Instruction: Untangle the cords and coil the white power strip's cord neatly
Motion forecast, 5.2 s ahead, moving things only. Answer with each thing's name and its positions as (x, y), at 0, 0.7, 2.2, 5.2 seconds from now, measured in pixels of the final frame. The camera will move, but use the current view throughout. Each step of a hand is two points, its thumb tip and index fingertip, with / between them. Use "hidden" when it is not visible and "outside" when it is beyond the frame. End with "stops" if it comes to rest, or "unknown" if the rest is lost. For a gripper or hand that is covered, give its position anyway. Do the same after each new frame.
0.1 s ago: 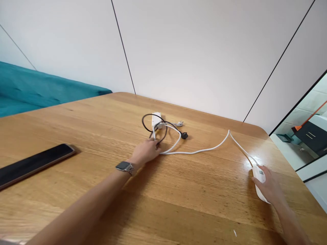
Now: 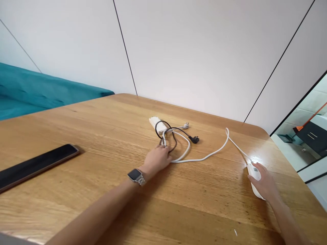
white power strip with white cord: (256, 180) (248, 164) stops
cream power strip with black cord: (159, 127) (189, 148) (191, 149) (192, 147)
left hand: (169, 155)/(169, 154) (202, 159)/(199, 151) (206, 169)/(206, 163) (205, 166)/(210, 166)
right hand: (251, 173)/(252, 165) (220, 156)/(218, 155) (205, 154)/(208, 163) (195, 173)/(196, 169)

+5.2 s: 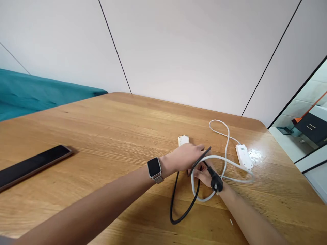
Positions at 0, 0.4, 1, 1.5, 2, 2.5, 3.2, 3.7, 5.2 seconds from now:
cream power strip with black cord: (184, 142) (187, 145) (192, 149) (186, 144) (186, 144) (185, 144) (182, 137) (186, 143) (185, 143)
left hand: (201, 161)/(205, 160) (199, 150)/(199, 152) (167, 137)/(173, 123) (151, 161)/(146, 152) (164, 166)/(163, 164) (169, 170)/(165, 168) (205, 146)/(198, 143) (198, 220)/(193, 215) (222, 159)/(217, 151)
right hand: (191, 168)/(192, 164) (184, 184)/(183, 178) (215, 152)/(214, 155) (213, 148)/(214, 152) (211, 150)/(212, 157) (221, 161)/(218, 161) (216, 160)/(221, 165) (202, 197)/(201, 186) (217, 151)/(217, 156)

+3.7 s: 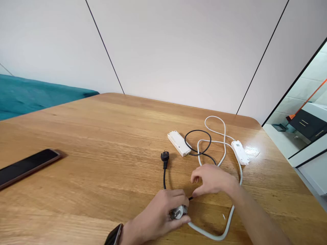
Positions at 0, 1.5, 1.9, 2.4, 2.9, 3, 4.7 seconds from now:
cream power strip with black cord: (179, 143) (178, 143) (179, 142) (178, 142) (177, 139) (176, 140) (174, 138)
left hand: (191, 218)/(186, 214) (215, 157)/(210, 149) (206, 163)/(204, 158) (204, 160)/(202, 157) (188, 160)/(189, 159) (174, 156)/(175, 155) unknown
right hand: (196, 195)/(195, 184) (210, 149)/(210, 154) (212, 143)/(214, 148) (208, 152)/(207, 158) (203, 162)/(206, 167) (213, 155)/(216, 164) (192, 144)/(189, 143)

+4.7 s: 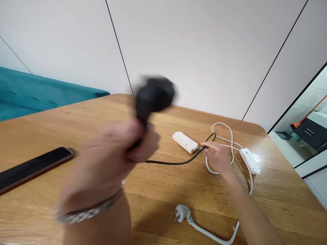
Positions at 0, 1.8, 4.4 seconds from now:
cream power strip with black cord: (185, 142) (195, 157) (222, 140)
right hand: (202, 149)/(199, 148) (247, 156)/(251, 161) (212, 142)/(214, 149)

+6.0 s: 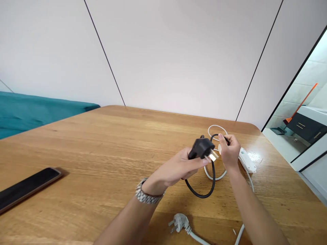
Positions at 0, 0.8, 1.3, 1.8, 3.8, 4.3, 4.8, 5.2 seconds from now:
white power strip with white cord: (246, 161) (246, 161) (246, 161) (246, 161) (246, 161) (246, 161) (242, 160) (219, 162)
cream power strip with black cord: (221, 148) (206, 147) (199, 156) (210, 154) hidden (267, 165) stops
left hand: (210, 158)/(197, 164) (195, 145)/(193, 147) (188, 154)/(187, 163) (180, 132)/(173, 143) (201, 144)/(200, 145) (202, 146)/(200, 151) (200, 157)/(196, 160) (227, 196)/(199, 207)
right hand: (220, 134)/(223, 141) (201, 155)/(205, 139) (191, 168)/(192, 147) (212, 138)/(206, 148) unknown

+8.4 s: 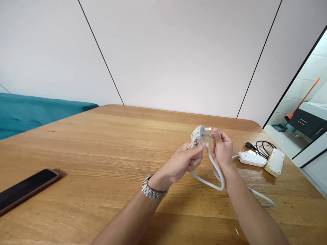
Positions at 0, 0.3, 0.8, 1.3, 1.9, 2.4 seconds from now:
white power strip with white cord: (252, 159) (253, 158) (252, 159) (249, 160) stops
left hand: (208, 143)/(188, 156) (204, 142)/(194, 156) (137, 113)/(135, 133) (12, 120)/(26, 136) (198, 132)/(183, 148) (203, 135)/(195, 153)
right hand: (216, 129)/(215, 142) (205, 139)/(205, 142) (195, 175)/(208, 177) (205, 152)/(213, 161) (214, 129)/(217, 142) (214, 132)/(216, 146)

